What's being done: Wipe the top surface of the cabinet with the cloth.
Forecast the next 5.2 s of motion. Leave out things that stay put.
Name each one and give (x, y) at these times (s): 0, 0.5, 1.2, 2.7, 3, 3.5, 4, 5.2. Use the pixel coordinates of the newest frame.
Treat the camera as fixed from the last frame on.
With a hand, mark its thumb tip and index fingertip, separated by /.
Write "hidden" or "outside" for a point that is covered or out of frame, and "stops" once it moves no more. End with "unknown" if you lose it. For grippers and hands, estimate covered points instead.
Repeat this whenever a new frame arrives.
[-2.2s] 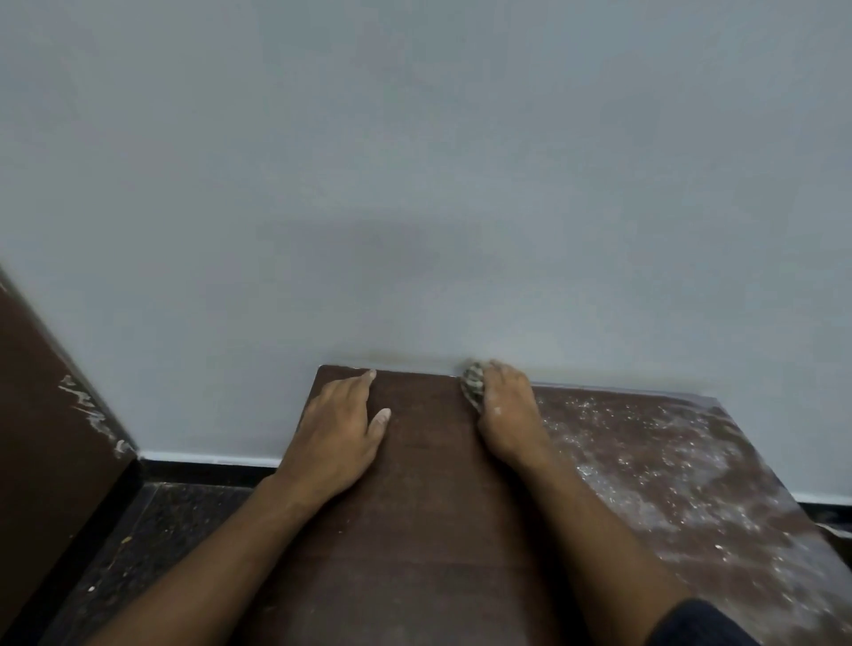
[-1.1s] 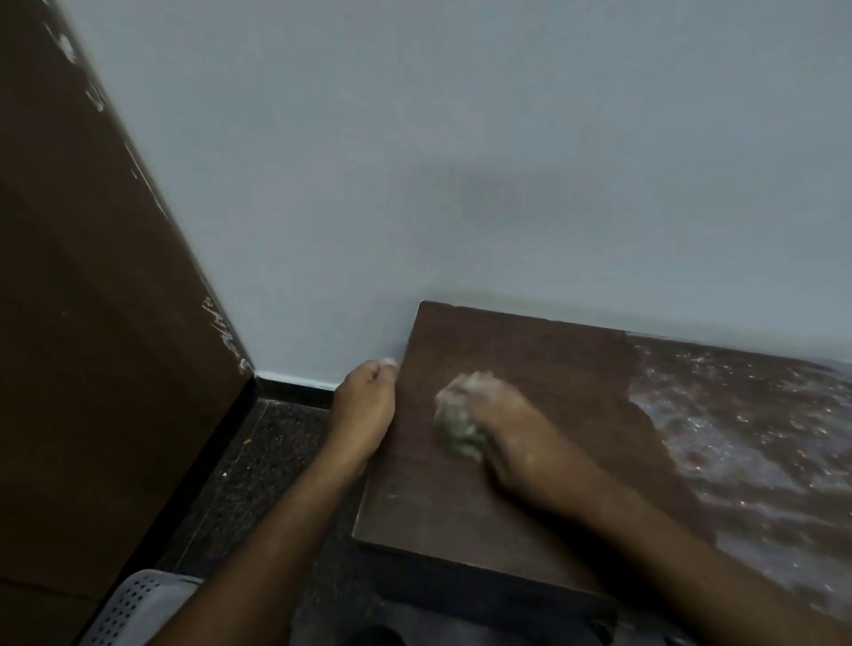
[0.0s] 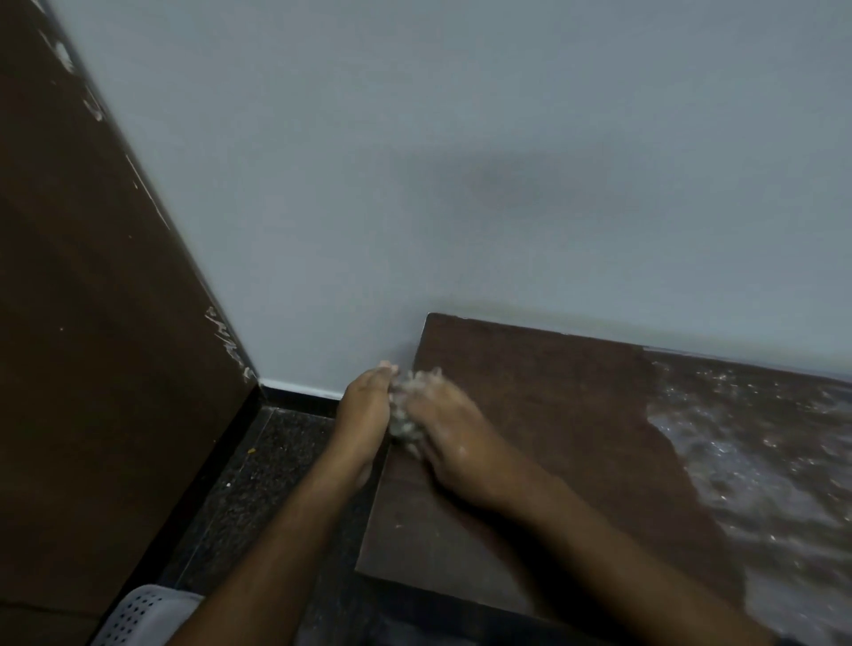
checkered cleaning cloth: (406, 409) (396, 469) (580, 493) (567, 460) (609, 491) (690, 594) outside (757, 587)
left hand: (393, 365)/(413, 378) (379, 435)/(404, 446) (532, 516)/(538, 485) (566, 405)/(571, 391) (623, 443)/(628, 430) (680, 507)/(690, 477) (786, 602)/(800, 580) (717, 533)/(762, 535)
right hand: (411, 426)/(398, 404) (408, 492)/(395, 449) (584, 504)/(570, 458) (565, 464)/(555, 424) (623, 493)/(610, 438) (707, 630)/(684, 550) outside/(770, 601) (772, 621)/(742, 549)

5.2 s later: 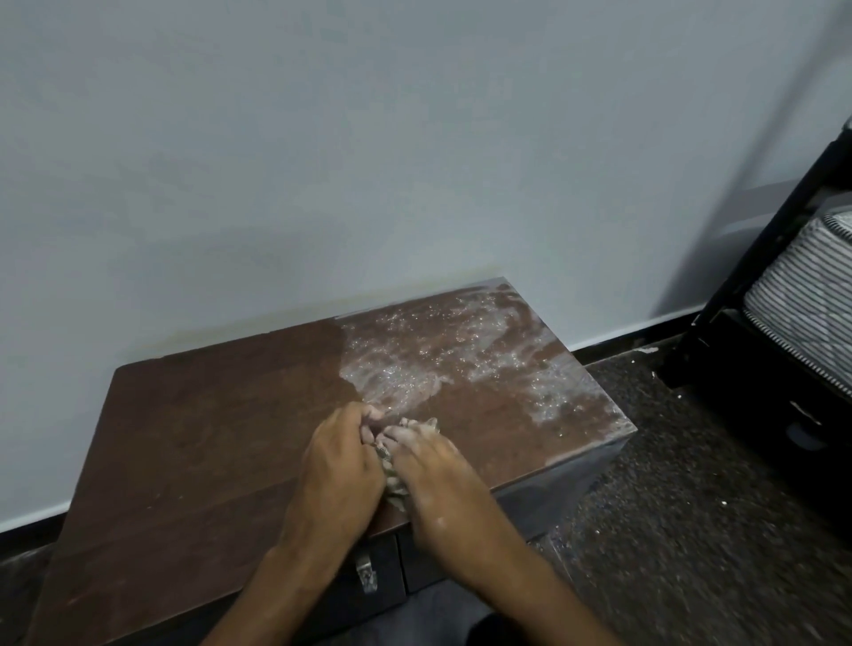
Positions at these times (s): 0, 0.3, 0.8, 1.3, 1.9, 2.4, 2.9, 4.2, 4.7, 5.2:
checkered cleaning cloth: (393, 461) (407, 437) (495, 462) (552, 421) (550, 427) (518, 406) (451, 441) (347, 433) (440, 449) (566, 404)
left hand: (360, 438)/(385, 423) (377, 432)/(394, 421) (473, 444)/(490, 430) (492, 439)/(505, 412) (529, 435)/(538, 416) (495, 418)/(494, 379) (432, 424)/(448, 395) (315, 426)/(330, 410) (387, 443)/(398, 428) (490, 429)/(492, 412)
right hand: (401, 479)/(382, 439) (420, 451)/(407, 414) (510, 487)/(497, 436) (568, 440)/(558, 405) (564, 452)/(555, 414) (530, 419)/(519, 392) (459, 464)/(446, 428) (308, 486)/(295, 452) (439, 470)/(430, 432) (576, 413)/(563, 402)

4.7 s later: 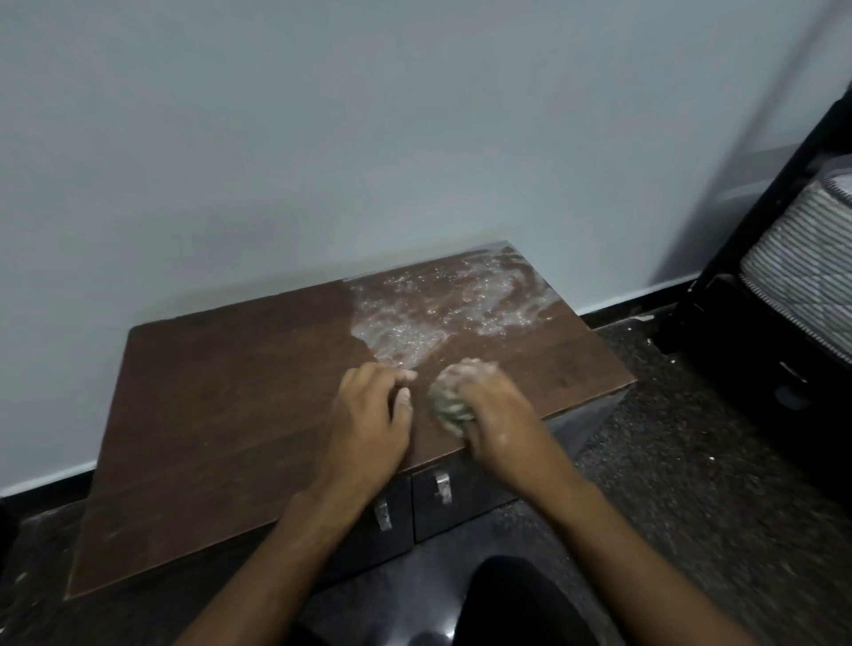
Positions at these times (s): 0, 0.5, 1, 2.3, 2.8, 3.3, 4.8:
checkered cleaning cloth: (451, 398) (570, 358) (575, 329) (396, 352) (478, 330) (506, 331) (484, 293)
left hand: (402, 392)/(411, 379) (500, 377)/(501, 363) (517, 375)/(518, 357) (365, 355)/(371, 343) (462, 339)/(464, 333) (488, 329)/(490, 312) (487, 316)/(489, 307)
right hand: (451, 417)/(442, 383) (580, 366)/(567, 356) (581, 331)/(579, 335) (406, 354)/(398, 330) (483, 338)/(480, 321) (517, 338)/(507, 318) (486, 301)/(475, 287)

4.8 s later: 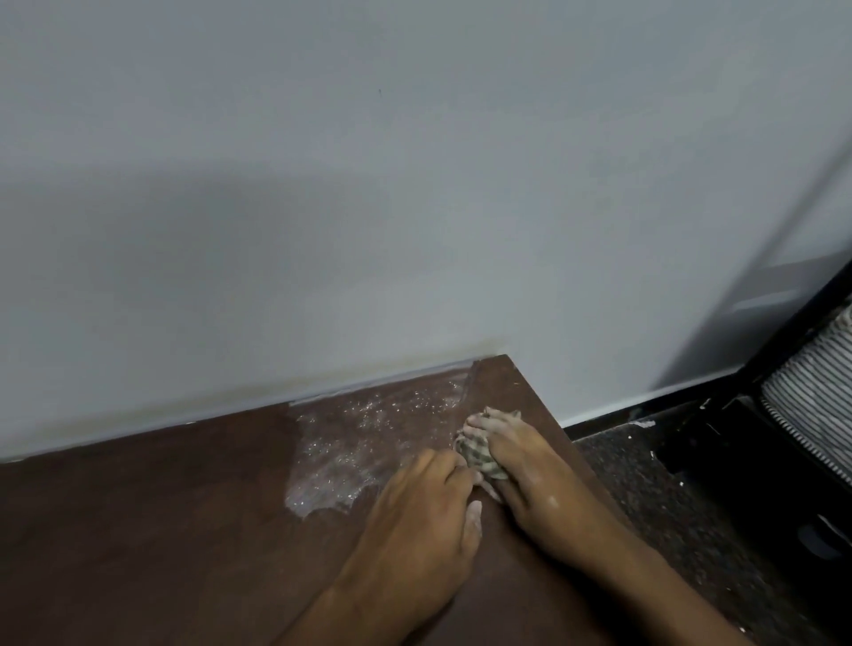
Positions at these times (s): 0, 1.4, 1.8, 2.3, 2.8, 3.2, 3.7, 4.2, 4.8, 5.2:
checkered cleaning cloth: (479, 446) (487, 371) (508, 389) (492, 373) (462, 440) (426, 471) (298, 560) (262, 419) (383, 385) (420, 377)
left hand: (485, 502)/(486, 477) (469, 481)/(474, 450) (468, 483)/(477, 451) (457, 500)/(471, 464) (382, 513)/(353, 530) (264, 514)/(312, 480) (255, 463)/(267, 436) (242, 442)/(237, 405) (316, 423)/(312, 391) (361, 418)/(354, 380)
right hand: (482, 462)/(466, 431) (496, 379)/(496, 374) (517, 394)/(513, 386) (504, 384)/(502, 372) (469, 453)/(464, 424) (436, 479)/(425, 447) (307, 581)/(288, 527) (254, 450)/(266, 430) (390, 394)/(394, 376) (428, 386)/(426, 367)

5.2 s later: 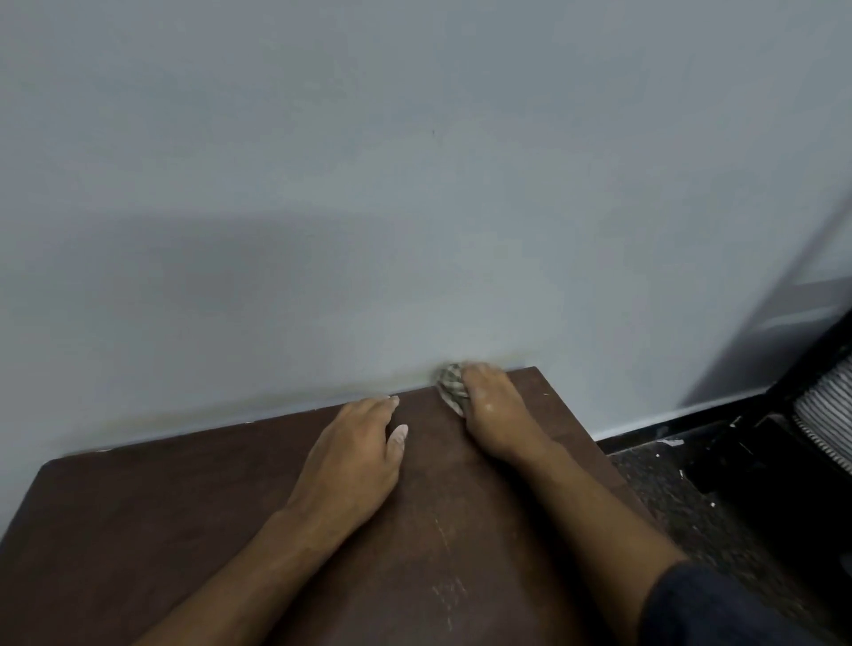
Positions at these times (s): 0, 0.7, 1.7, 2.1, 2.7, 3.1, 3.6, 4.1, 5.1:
checkered cleaning cloth: (454, 386) (450, 450) (459, 464) (460, 487) (562, 454) (616, 573) (632, 538) (560, 444) (476, 387)
left hand: (406, 421)/(398, 387) (430, 429)/(426, 397) (450, 418)/(442, 389) (463, 418)/(453, 388) (521, 487)/(507, 443) (592, 565)/(574, 501) (615, 577)/(593, 514) (577, 481)/(559, 439) (386, 395)/(380, 388)
right hand: (462, 395)/(459, 377) (453, 464)/(441, 439) (458, 458)/(446, 448) (449, 496)/(431, 464) (569, 469)/(556, 455) (633, 608)/(618, 544) (654, 563)/(640, 514) (563, 460)/(565, 430) (479, 403)/(479, 387)

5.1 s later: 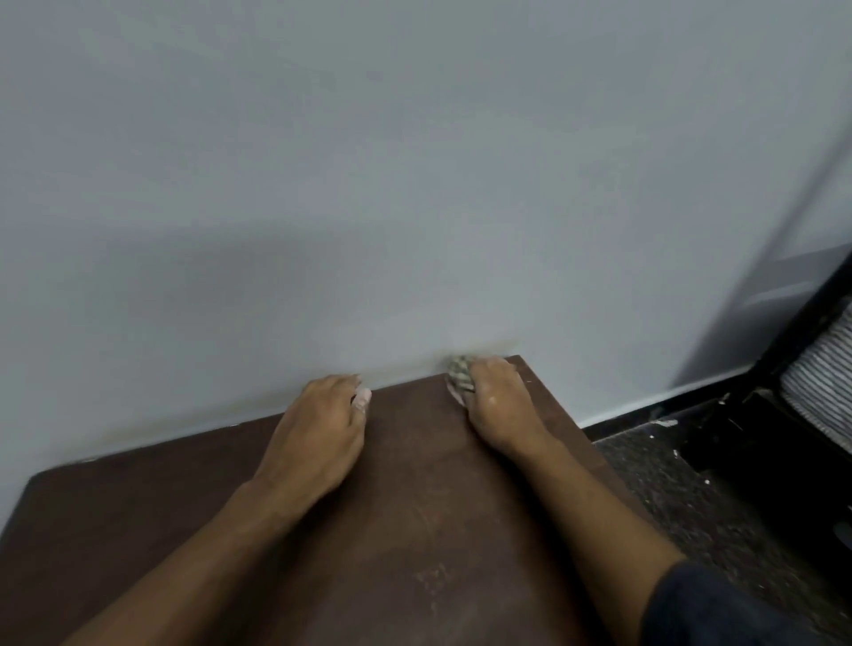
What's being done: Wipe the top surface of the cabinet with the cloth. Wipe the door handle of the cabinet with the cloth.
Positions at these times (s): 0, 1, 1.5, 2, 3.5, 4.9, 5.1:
checkered cleaning cloth: (461, 378) (428, 460) (520, 443) (560, 511) (502, 391) outside outside
left hand: (365, 390)/(361, 384) (378, 471)/(376, 443) (421, 505)/(417, 465) (507, 521)/(497, 476) (441, 449)/(432, 418) outside outside
right hand: (463, 394)/(463, 378) (428, 471)/(419, 451) (522, 453)/(527, 440) (566, 523)/(553, 498) (500, 398)/(501, 385) outside outside

